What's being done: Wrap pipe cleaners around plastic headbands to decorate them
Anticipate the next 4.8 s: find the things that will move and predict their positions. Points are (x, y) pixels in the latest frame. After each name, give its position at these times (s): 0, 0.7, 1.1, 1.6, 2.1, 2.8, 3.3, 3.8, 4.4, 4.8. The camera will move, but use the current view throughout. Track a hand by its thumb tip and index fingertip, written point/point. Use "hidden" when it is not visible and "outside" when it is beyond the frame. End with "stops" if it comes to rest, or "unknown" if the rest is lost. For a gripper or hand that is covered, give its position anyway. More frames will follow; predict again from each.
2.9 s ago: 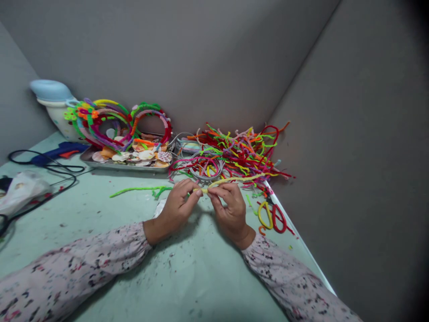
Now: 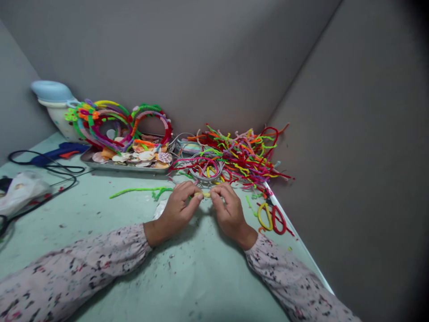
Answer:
pale yellow pipe cleaner: (206, 194) (206, 194) (207, 195) (206, 195) (201, 191) (201, 188) (206, 195) (211, 208) (221, 225) (223, 221)
left hand: (202, 194)/(203, 200) (202, 194)/(202, 200) (202, 195)/(203, 201) (202, 195)/(203, 202) (201, 191)/(203, 193) (195, 183)/(197, 189) (196, 183)/(198, 190) (202, 194)/(203, 201) stops
right hand: (214, 193)/(209, 197) (214, 194)/(209, 199) (214, 194)/(211, 202) (213, 195)/(209, 203) (218, 193)/(213, 190) (209, 198)/(208, 187) (224, 193)/(221, 186) (220, 191)/(214, 190) stops

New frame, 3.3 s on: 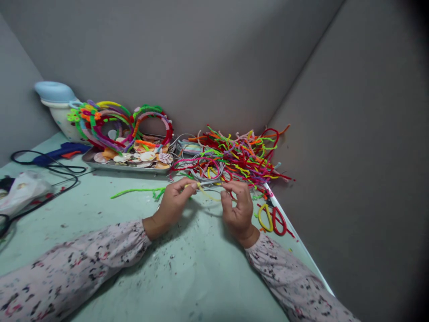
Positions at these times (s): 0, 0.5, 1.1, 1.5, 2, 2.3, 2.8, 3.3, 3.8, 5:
pale yellow pipe cleaner: (206, 196) (211, 209) (222, 225) (224, 222) (221, 222) (222, 222) (222, 220) (222, 219) (224, 215) (235, 208)
left hand: (197, 184)/(198, 191) (203, 195)/(203, 202) (203, 196)/(202, 202) (203, 194)/(202, 202) (201, 192)/(197, 202) (202, 192)/(197, 203) (202, 191)/(199, 201) (202, 189)/(202, 198) (200, 188)/(198, 196) (202, 192)/(201, 198)
right hand: (225, 194)/(222, 187) (220, 192)/(215, 190) (219, 193)/(214, 192) (219, 193)/(213, 191) (216, 194)/(210, 192) (216, 194)/(210, 192) (217, 193)/(211, 191) (219, 191)/(213, 190) (214, 194)/(213, 186) (211, 195)/(212, 191)

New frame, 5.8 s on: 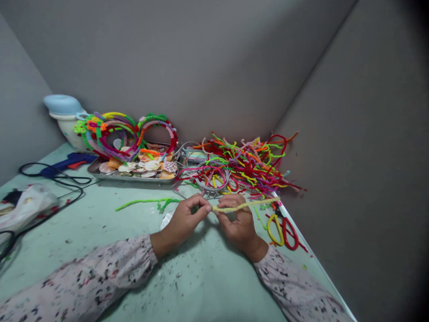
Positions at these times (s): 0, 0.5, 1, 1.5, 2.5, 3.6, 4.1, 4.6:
pale yellow pipe cleaner: (241, 207) (236, 196) (236, 195) (232, 193) (230, 190) (226, 190) (224, 188) (221, 190)

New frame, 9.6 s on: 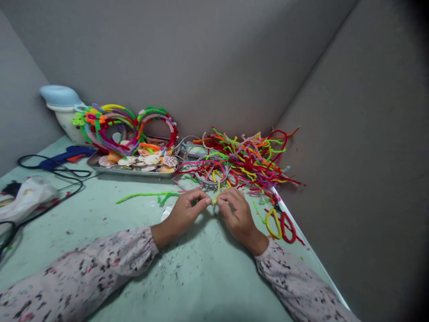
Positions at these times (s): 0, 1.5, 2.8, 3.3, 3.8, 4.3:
pale yellow pipe cleaner: (217, 192) (213, 205) (213, 207) (214, 207) (212, 211) (214, 211)
right hand: (221, 200)/(217, 205) (219, 205)/(218, 202) (222, 201)/(219, 199) (223, 200)/(221, 197) (220, 203)/(217, 202) (219, 204)/(215, 202)

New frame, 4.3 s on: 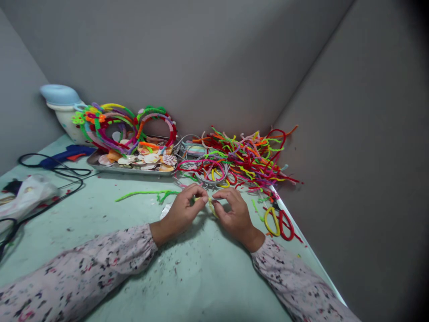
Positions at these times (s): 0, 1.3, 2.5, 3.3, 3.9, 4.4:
pale yellow pipe cleaner: (212, 208) (214, 212) (235, 215) (226, 198) (233, 192) (232, 194)

